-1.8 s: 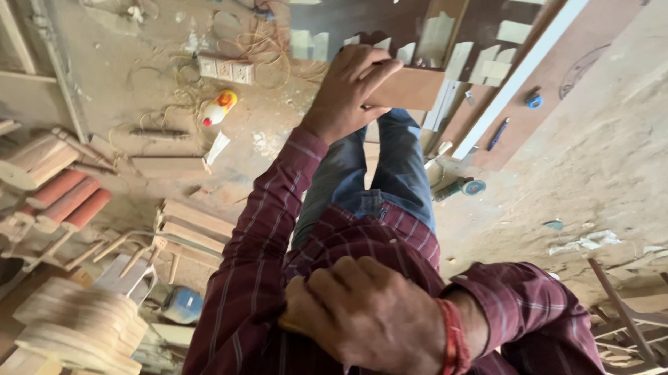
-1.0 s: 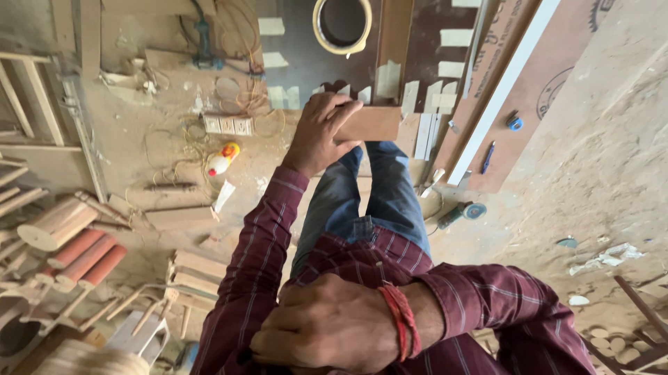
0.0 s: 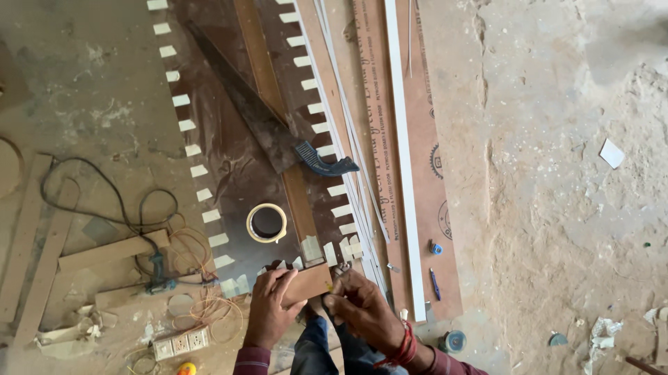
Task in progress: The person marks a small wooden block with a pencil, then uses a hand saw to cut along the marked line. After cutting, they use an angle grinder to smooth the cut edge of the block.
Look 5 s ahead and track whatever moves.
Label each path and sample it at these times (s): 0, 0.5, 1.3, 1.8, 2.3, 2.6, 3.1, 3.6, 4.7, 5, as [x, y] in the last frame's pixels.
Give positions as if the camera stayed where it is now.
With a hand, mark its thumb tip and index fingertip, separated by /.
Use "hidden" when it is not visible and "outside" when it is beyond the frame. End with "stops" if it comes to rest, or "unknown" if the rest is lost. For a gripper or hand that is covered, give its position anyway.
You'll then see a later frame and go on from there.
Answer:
small wooden block: [305, 283] [308, 287] [308, 289] [308, 288] [308, 289] [308, 289] [309, 287] [311, 283] [324, 258] [325, 257]
yellow pencil with black end: [330, 285] [357, 297] [362, 261] [337, 256] [326, 255] [327, 257] [347, 246] [375, 260] [363, 259] [362, 259]
left hand: [304, 303]/[293, 270] [306, 307]/[296, 275] [306, 313]/[296, 278] [305, 311]/[297, 275] [304, 312]/[297, 276] [304, 313]/[297, 277] [303, 311]/[296, 277] [304, 301]/[298, 276] [319, 276]/[316, 243] unknown
right hand: [328, 297]/[332, 295] [367, 299]/[343, 276] [339, 263]/[338, 258] [319, 266]/[317, 263] [311, 265]/[310, 262] [312, 267]/[310, 263] [334, 258]/[330, 260] [352, 264]/[354, 264] [341, 254]/[342, 248] [342, 255]/[342, 250]

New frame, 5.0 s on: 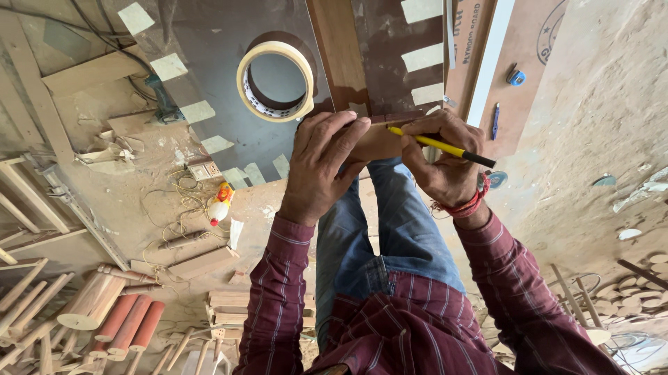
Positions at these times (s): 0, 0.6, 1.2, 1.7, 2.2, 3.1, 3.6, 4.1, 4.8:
small wooden block: [379, 140] [384, 139] [394, 126] [383, 133] [383, 133] [383, 133] [395, 130] [471, 86] [496, 81]
yellow pencil with black end: [441, 146] [527, 124] [474, 175] [474, 185] [392, 234] [269, 119] stops
hand saw with blue handle: hidden hidden hidden outside outside outside outside [579, 90] [470, 117]
right hand: [408, 139]/[411, 131] [490, 128]/[484, 123] [446, 189]/[445, 183] [447, 216]/[445, 213] [392, 274]/[395, 270] outside outside [495, 185]/[493, 168] [452, 185]/[448, 172]

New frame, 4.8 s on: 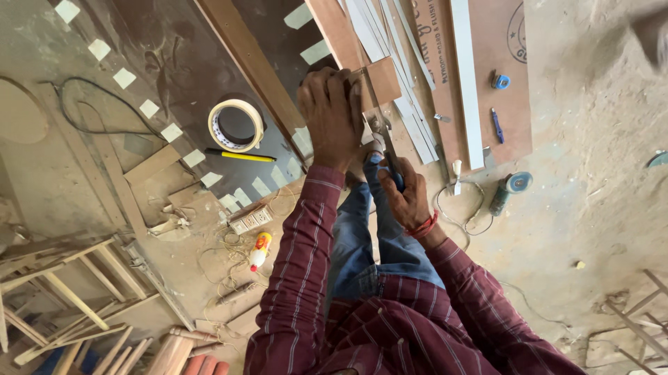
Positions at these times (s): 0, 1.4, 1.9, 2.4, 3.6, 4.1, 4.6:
hand saw with blue handle: [378, 117] [372, 113] [380, 140] [382, 153] [392, 163] [389, 161] [389, 152]
left hand: [357, 88]/[345, 73] [356, 73]/[340, 76] [348, 71]/[336, 84] [340, 76]/[330, 92] [339, 78]/[329, 81] [342, 77]/[330, 71] [345, 74]/[333, 76]
right hand: [382, 172]/[383, 164] [383, 157]/[380, 152] [400, 199]/[397, 190] [397, 207]/[393, 195] [409, 215]/[406, 208] stops

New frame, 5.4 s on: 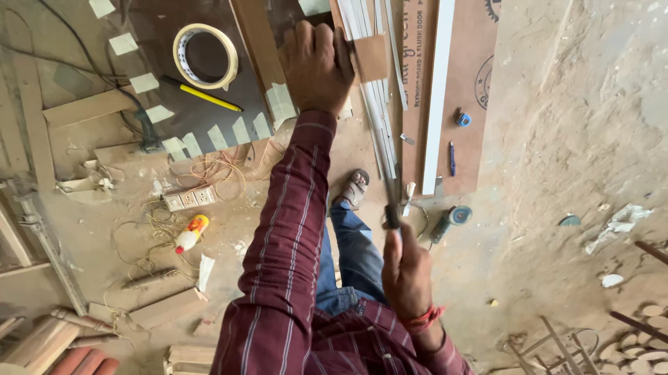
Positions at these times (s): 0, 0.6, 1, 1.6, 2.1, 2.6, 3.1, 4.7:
hand saw with blue handle: [379, 151] [376, 123] [385, 149] [382, 123] [378, 147] [381, 153] [365, 87] [373, 125]
right hand: [393, 235]/[386, 231] [388, 202]/[381, 196] [399, 241]/[392, 228] [390, 204]/[385, 195] [388, 238]/[381, 232] [393, 232]/[388, 236] [370, 136]/[368, 134] [380, 183]/[379, 170]

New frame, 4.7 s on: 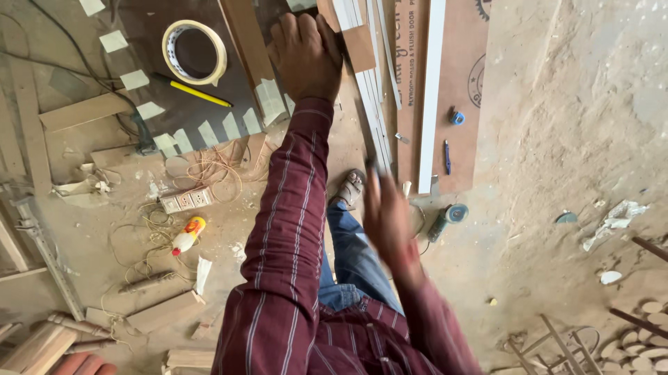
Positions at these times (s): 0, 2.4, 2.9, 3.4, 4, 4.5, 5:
small wooden block: [354, 49] [353, 42] [353, 41] [352, 39] stops
hand saw with blue handle: [362, 120] [375, 147] [379, 162] [370, 151] [378, 153] [374, 158] [370, 157]
left hand: [321, 19]/[314, 37] [321, 12]/[310, 23] [319, 8]/[310, 23] [320, 7]/[309, 19] [321, 4]/[311, 19] stops
right hand: [370, 177]/[370, 165] [388, 229]/[386, 214] [390, 245]/[383, 232] [382, 227]/[379, 214] [392, 247]/[387, 231] [393, 250]/[387, 239] [383, 237]/[383, 218]

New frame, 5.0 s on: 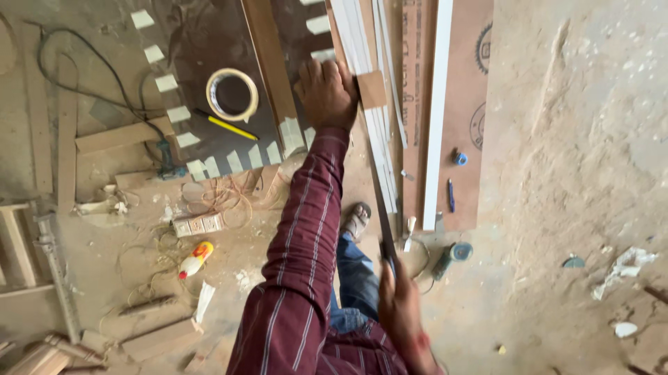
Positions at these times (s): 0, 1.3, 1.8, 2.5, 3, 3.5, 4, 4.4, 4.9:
hand saw with blue handle: [378, 193] [386, 188] [380, 177] [379, 176] [382, 191] [384, 184] [371, 160] [357, 92] [374, 181]
left hand: [342, 63]/[334, 73] [343, 60]/[334, 72] [342, 61]/[334, 71] [340, 61]/[330, 70] [343, 67]/[331, 77] [339, 67]/[330, 77] [341, 69]/[334, 78] [341, 66]/[329, 69] [335, 76]/[328, 88]
right hand: [389, 268]/[389, 250] [403, 274]/[401, 256] [391, 253]/[389, 238] [395, 259]/[391, 246] [403, 279]/[401, 265] [399, 274]/[394, 262] [383, 238]/[380, 226] [360, 154]/[360, 132] [391, 267]/[385, 256]

